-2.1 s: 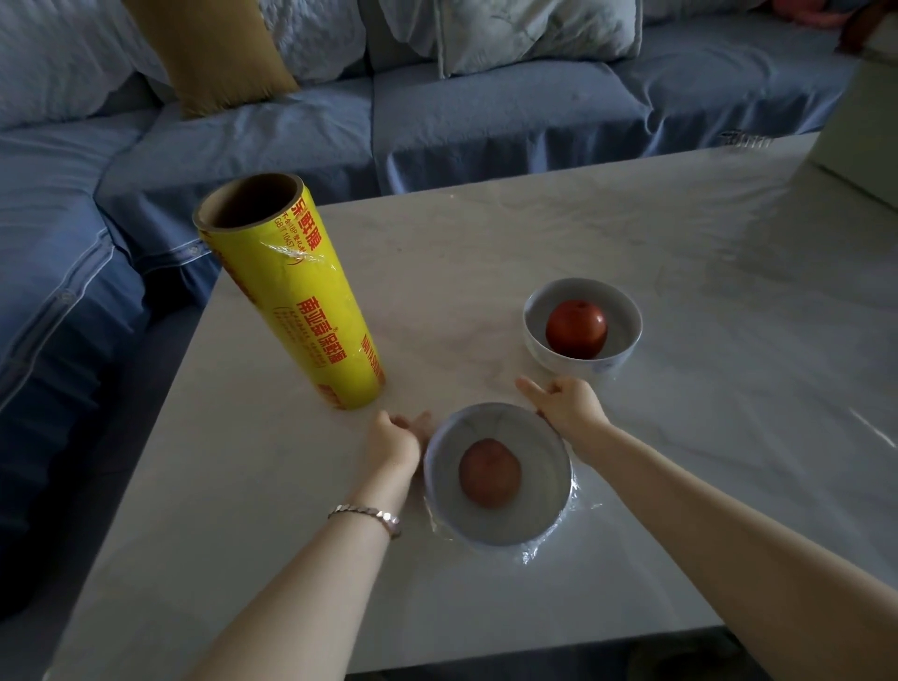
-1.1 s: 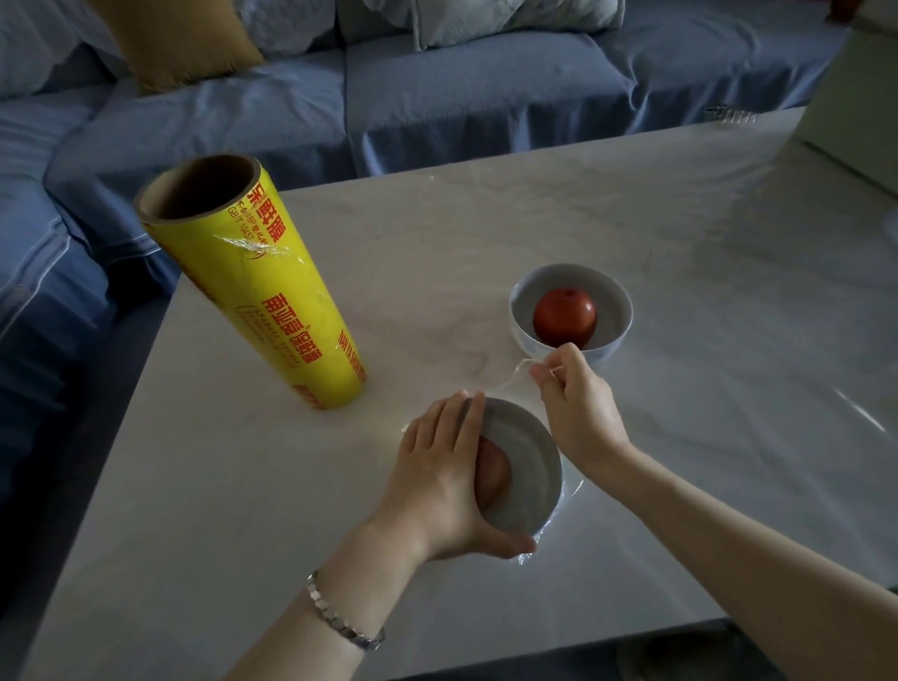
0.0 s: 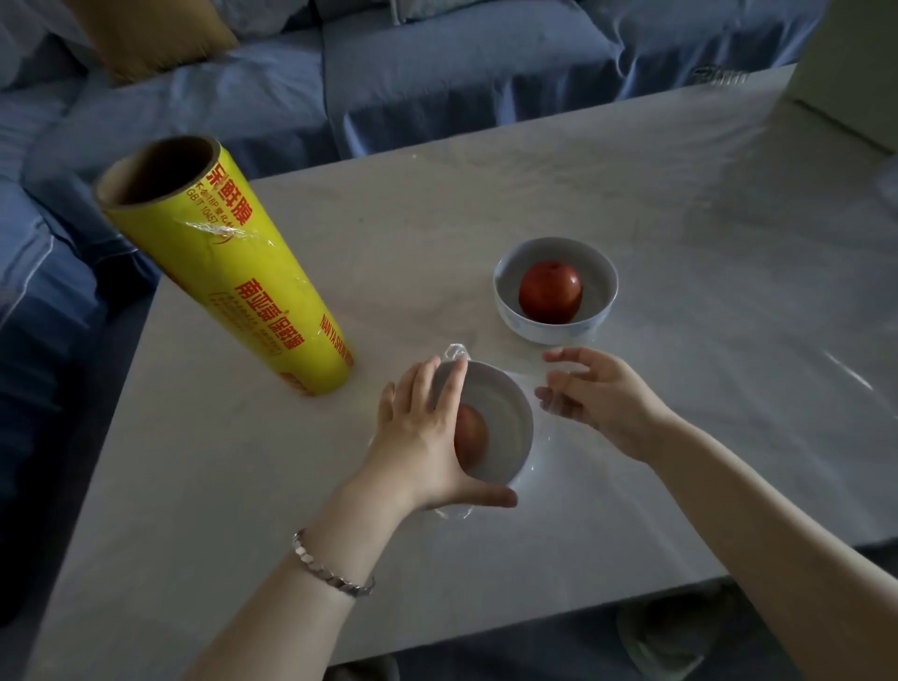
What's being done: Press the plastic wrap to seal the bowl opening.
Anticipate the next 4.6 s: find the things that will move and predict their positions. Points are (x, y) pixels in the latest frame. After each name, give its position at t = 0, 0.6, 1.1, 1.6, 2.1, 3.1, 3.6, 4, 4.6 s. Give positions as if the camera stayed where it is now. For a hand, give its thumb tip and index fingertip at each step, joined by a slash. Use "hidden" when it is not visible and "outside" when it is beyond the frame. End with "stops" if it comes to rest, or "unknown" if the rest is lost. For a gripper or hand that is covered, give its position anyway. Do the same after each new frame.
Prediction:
blue-white bowl with red fruit: (466, 428) (467, 427) (469, 428) (446, 417) (445, 424) (446, 423) (429, 433) stops
clear plastic wrap sheet: (477, 428) (476, 427) (481, 421) (459, 411) (457, 421) (456, 418) (436, 434) stops
left hand: (517, 493)/(460, 344) (522, 485)/(459, 342) (519, 483)/(459, 343) (520, 424)/(402, 360) (498, 477)/(432, 338) (495, 469)/(423, 342) (482, 488)/(386, 378) (468, 497)/(409, 351) (469, 490)/(410, 355)
right hand: (548, 374)/(538, 361) (490, 368)/(526, 400) (533, 339)/(546, 365) (520, 379)/(510, 415) (507, 376)/(504, 390) (525, 358)/(522, 368) (486, 392)/(483, 418) (480, 393)/(476, 411) (484, 381)/(493, 406)

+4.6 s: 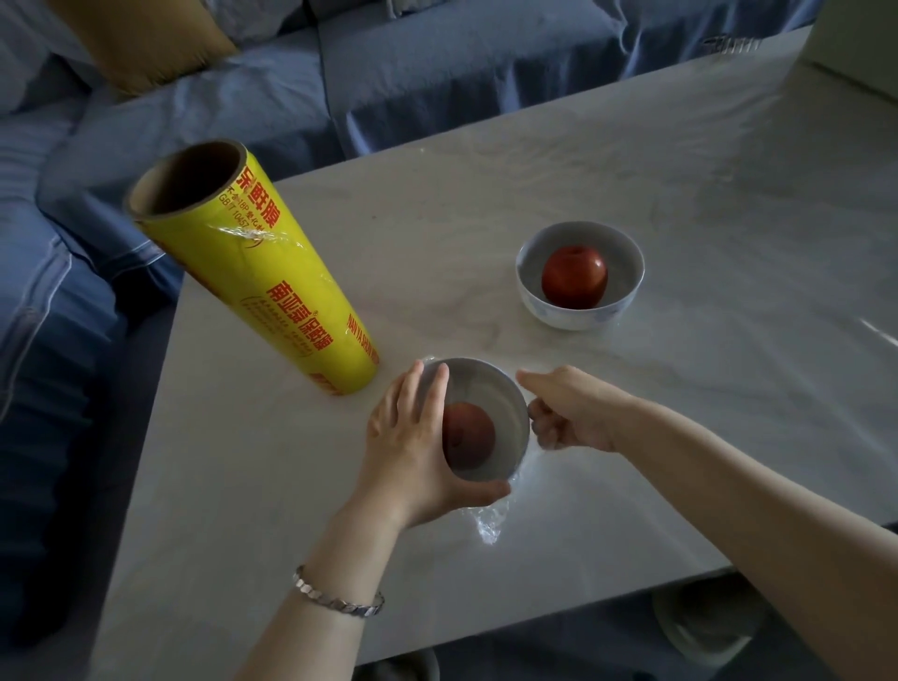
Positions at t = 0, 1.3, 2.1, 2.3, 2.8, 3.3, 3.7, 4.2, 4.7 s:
blue-white bowl with red fruit: (463, 425) (467, 429) (468, 430) (469, 430) (460, 422) (461, 421) (456, 428) (500, 443) (506, 518)
clear plastic wrap sheet: (470, 430) (477, 431) (486, 428) (489, 427) (471, 420) (474, 419) (459, 425) (504, 439) (512, 512)
left hand: (508, 480)/(439, 349) (533, 460)/(418, 376) (519, 483)/(430, 356) (518, 483)/(429, 359) (498, 484)/(408, 360) (506, 475)/(406, 364) (401, 386)/(406, 425) (415, 380)/(439, 417) (460, 410)/(474, 448)
right hand: (514, 371)/(526, 395) (526, 403)/(528, 435) (564, 367)/(562, 388) (581, 377)/(583, 393) (518, 427)/(527, 450) (555, 419)/(558, 424) (507, 406)/(503, 433) (566, 433)/(552, 381) (578, 504)/(537, 416)

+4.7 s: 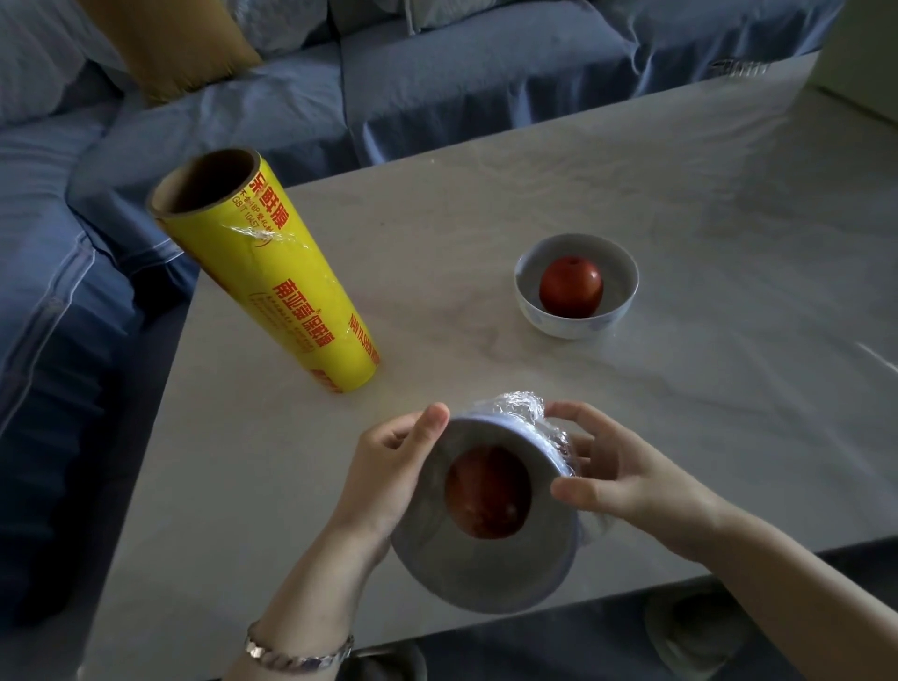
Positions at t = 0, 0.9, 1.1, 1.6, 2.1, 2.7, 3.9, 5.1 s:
blue-white bowl with red fruit: (485, 511) (491, 541) (493, 540) (495, 532) (488, 515) (491, 536) (473, 554) (483, 558)
clear plastic wrap sheet: (491, 506) (505, 541) (504, 540) (500, 535) (491, 521) (494, 536) (480, 551) (488, 560)
left hand: (446, 405)/(460, 444) (493, 486)/(477, 451) (493, 502)/(486, 441) (466, 491)/(471, 429) (450, 466)/(454, 425) (444, 438)/(465, 417) (434, 467)/(457, 452) (434, 479)/(454, 449)
right hand: (552, 498)/(522, 417) (533, 408)/(551, 430) (524, 381)/(539, 402) (490, 456)/(498, 463) (481, 516)/(458, 416) (526, 487)/(505, 480) (521, 414)/(517, 442) (485, 449)/(530, 475)

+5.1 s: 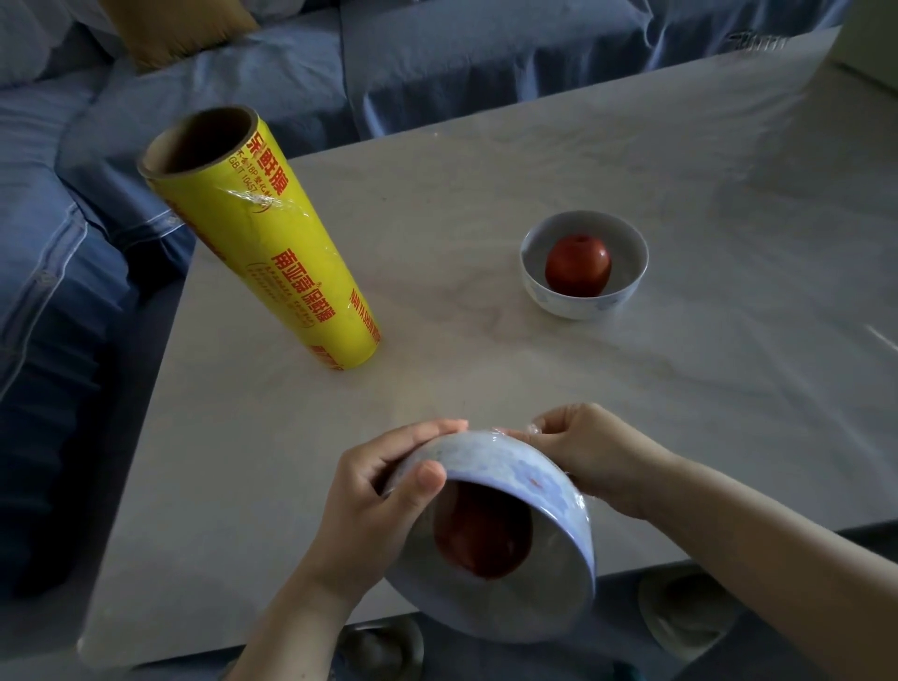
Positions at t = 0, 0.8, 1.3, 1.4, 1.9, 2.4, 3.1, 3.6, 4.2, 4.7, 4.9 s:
blue-white bowl with red fruit: (490, 534) (486, 514) (482, 510) (485, 511) (487, 477) (498, 500) (486, 533) (493, 546) (501, 527) (505, 524) (510, 521)
clear plastic wrap sheet: (492, 536) (487, 518) (483, 516) (486, 516) (487, 477) (499, 501) (492, 533) (499, 544) (505, 528) (509, 526) (513, 524)
left hand: (442, 453)/(460, 426) (438, 432)/(453, 410) (453, 435)/(456, 411) (448, 432)/(453, 411) (408, 388)/(447, 412) (447, 400)/(471, 421) (453, 438)/(464, 432) (482, 434)/(479, 441) (494, 447)/(489, 433) (493, 449)/(487, 431) (493, 450)/(488, 425)
right hand: (489, 427)/(536, 453) (509, 443)/(487, 476) (499, 428)/(458, 414) (501, 420)/(465, 435) (541, 433)/(508, 411) (517, 435)/(501, 398) (523, 454)/(536, 473) (514, 440)/(550, 473) (496, 420)/(516, 456) (493, 409)/(509, 438) (492, 404)/(504, 429)

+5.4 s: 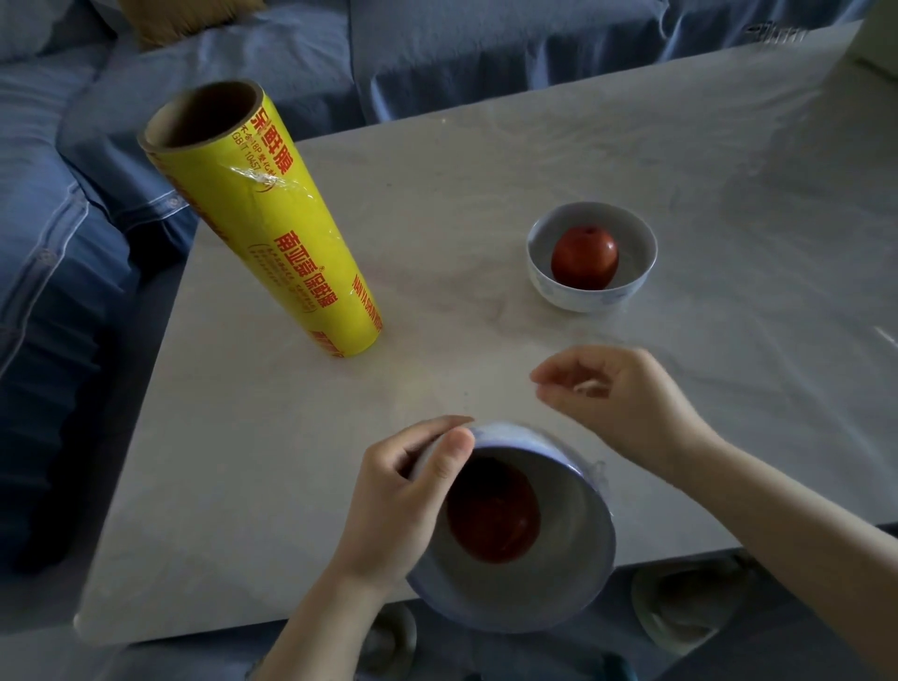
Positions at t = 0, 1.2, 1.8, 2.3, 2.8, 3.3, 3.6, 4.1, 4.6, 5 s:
blue-white bowl with red fruit: (511, 527) (487, 477) (506, 513) (504, 521) (502, 535) (513, 521) (512, 518) (507, 512) (494, 502) (497, 477)
clear plastic wrap sheet: (514, 529) (490, 477) (509, 512) (509, 517) (508, 533) (515, 524) (515, 520) (508, 516) (496, 506) (500, 477)
left hand: (462, 435)/(484, 427) (412, 381)/(443, 431) (471, 395)/(482, 422) (465, 427)/(483, 411) (487, 424)/(490, 427) (493, 442)/(493, 421) (476, 432)/(488, 416) (463, 418)/(487, 423) (454, 395)/(463, 411) (417, 385)/(455, 427)
right hand: (527, 386)/(530, 382) (543, 415)/(495, 397) (541, 407)/(513, 416) (519, 363)/(536, 379) (507, 415)/(544, 459) (488, 392)/(517, 424) (483, 397)/(508, 425) (493, 420)/(454, 419) (530, 400)/(478, 405) (546, 450)/(500, 432)

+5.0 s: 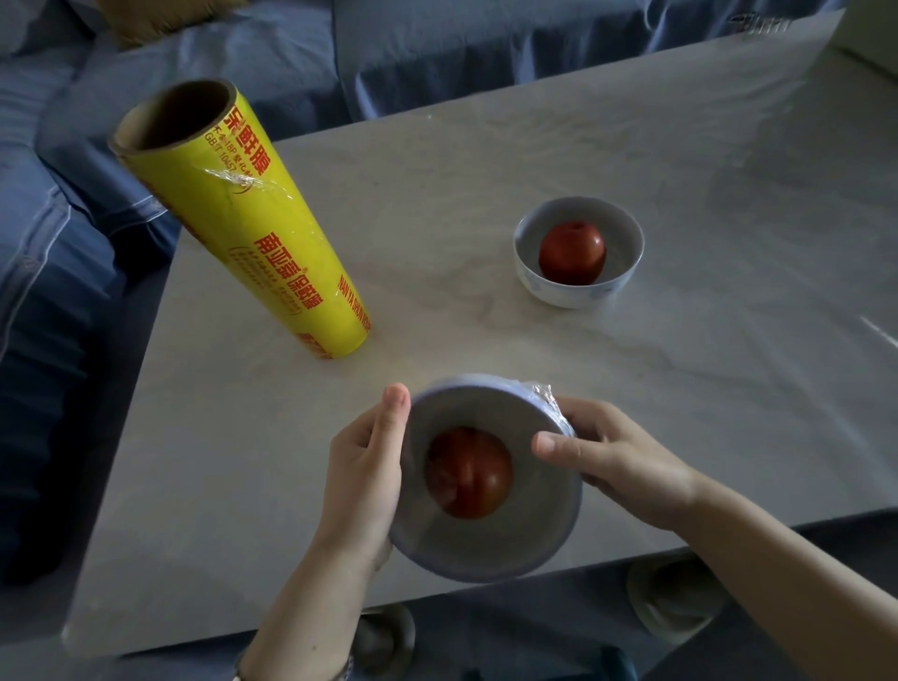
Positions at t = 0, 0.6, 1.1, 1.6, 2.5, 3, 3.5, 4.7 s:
blue-white bowl with red fruit: (484, 477) (500, 491) (493, 500) (497, 530) (498, 544) (504, 531) (503, 520) (488, 527)
clear plastic wrap sheet: (487, 477) (501, 491) (498, 497) (502, 529) (504, 539) (506, 534) (505, 526) (490, 530)
left hand: (401, 387)/(442, 428) (468, 381)/(489, 414) (467, 412)/(473, 394) (478, 429)/(492, 425) (467, 438)/(497, 429) (475, 436)/(482, 419) (465, 429)/(481, 406) (452, 435)/(448, 403)
right hand: (530, 449)/(487, 432) (506, 395)/(496, 409) (511, 347)/(530, 378) (498, 371)/(499, 396) (538, 396)/(510, 419) (505, 391)/(511, 421) (497, 427)/(523, 439) (484, 384)/(451, 428)

